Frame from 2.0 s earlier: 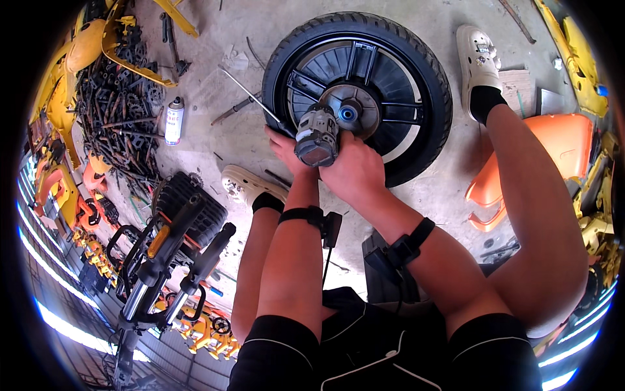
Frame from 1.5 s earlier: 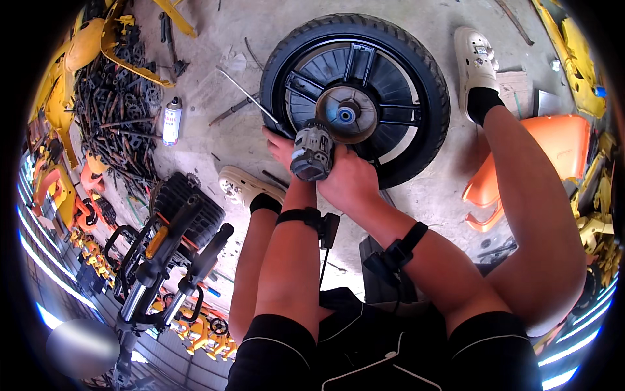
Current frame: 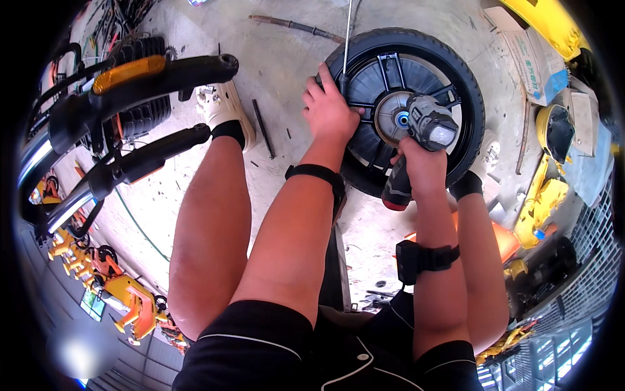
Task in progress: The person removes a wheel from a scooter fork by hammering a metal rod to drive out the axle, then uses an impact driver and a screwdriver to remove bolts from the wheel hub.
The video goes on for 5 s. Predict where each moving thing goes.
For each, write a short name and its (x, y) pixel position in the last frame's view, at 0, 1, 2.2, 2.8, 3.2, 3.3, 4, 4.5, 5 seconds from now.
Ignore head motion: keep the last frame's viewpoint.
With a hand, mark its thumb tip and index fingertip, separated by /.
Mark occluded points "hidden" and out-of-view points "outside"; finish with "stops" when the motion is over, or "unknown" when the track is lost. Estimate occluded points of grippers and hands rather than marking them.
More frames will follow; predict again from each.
grey cordless impact driver: (426, 129) (401, 140) (403, 179) (388, 182) (403, 187) (402, 187) (432, 177) stops
long black-handled screwdriver: (347, 51) (349, 56) (347, 59) (342, 61) (340, 62) (339, 62) (346, 63) (365, 61) (361, 61)
left hand: (358, 112)/(318, 67) (361, 112)/(320, 67) (359, 111)/(319, 67) (357, 111)/(316, 72) (356, 112)/(316, 74) (356, 112)/(316, 73) (358, 113)/(319, 74) (360, 109)/(332, 65) (351, 107)/(329, 68)
right hand: (402, 138)/(400, 136) (380, 161)/(380, 159) (392, 196)/(400, 179) (383, 195)/(393, 186) (400, 201)/(411, 193) (400, 200)/(411, 193) (418, 197)/(422, 191) (411, 195)/(411, 190) (415, 194)/(416, 191)

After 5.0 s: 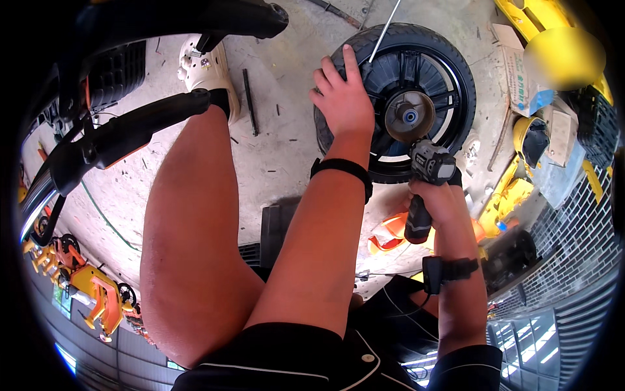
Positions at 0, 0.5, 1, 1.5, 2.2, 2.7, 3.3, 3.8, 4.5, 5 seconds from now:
grey cordless impact driver: (431, 168) (428, 167) (422, 161) (425, 166) (445, 163) (457, 158) (460, 151) (454, 159) (468, 139) (471, 131)
right hand: (414, 185)/(413, 182) (407, 184)/(407, 182) (400, 177)/(396, 176) (405, 183)/(404, 181) (433, 182)/(433, 173) (447, 175)/(450, 164) (449, 169)/(448, 162) (444, 176)/(444, 171) (460, 157)/(462, 149) (461, 150)/(462, 143)

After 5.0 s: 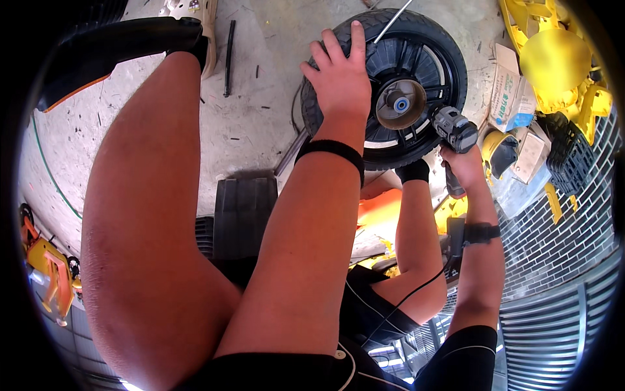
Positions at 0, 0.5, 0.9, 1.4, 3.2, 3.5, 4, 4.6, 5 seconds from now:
grey cordless impact driver: (455, 133) (453, 124) (452, 132) (450, 128) (443, 128) (443, 130) (443, 128) stops
right hand: (442, 149)/(443, 143) (438, 140)/(439, 135) (433, 144)/(433, 143) (432, 140)/(431, 139) (425, 142)/(426, 137) (426, 142)/(428, 138) (426, 139)/(427, 136) (425, 137)/(424, 134) (422, 136)/(423, 132)

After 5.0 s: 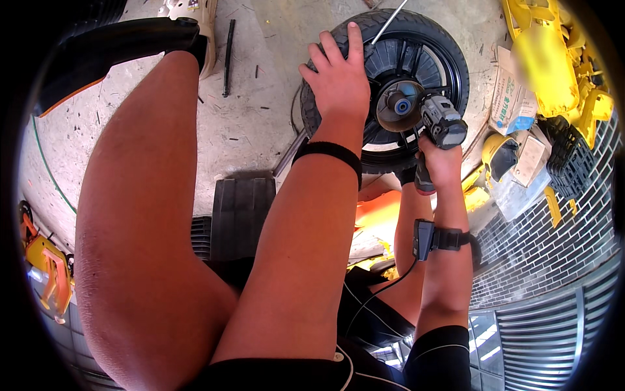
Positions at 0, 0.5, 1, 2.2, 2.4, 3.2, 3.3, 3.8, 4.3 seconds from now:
grey cordless impact driver: (442, 126) (437, 123) (442, 128) (381, 127) (377, 138) (475, 208) (471, 179) (399, 104) (431, 119)
long black-handled screwdriver: (382, 30) (380, 31) (389, 29) (375, 29) (376, 25) outside (488, 29) (579, 160) (583, 121)
left hand: (346, 70)/(349, 26) (346, 69)/(348, 25) (349, 66)/(356, 23) (346, 72)/(346, 21) (345, 70)/(345, 21) (371, 61)/(376, 16) (423, 99)/(435, 37) (496, 206)/(564, 166) (516, 170)/(545, 114)
right hand: (422, 138)/(422, 135) (418, 134)/(418, 129) (422, 140)/(423, 135) (372, 145)/(381, 136) (367, 151)/(375, 144) (465, 212)/(451, 205) (456, 189)/(448, 182) (389, 125)/(413, 122) (416, 140)/(446, 135)

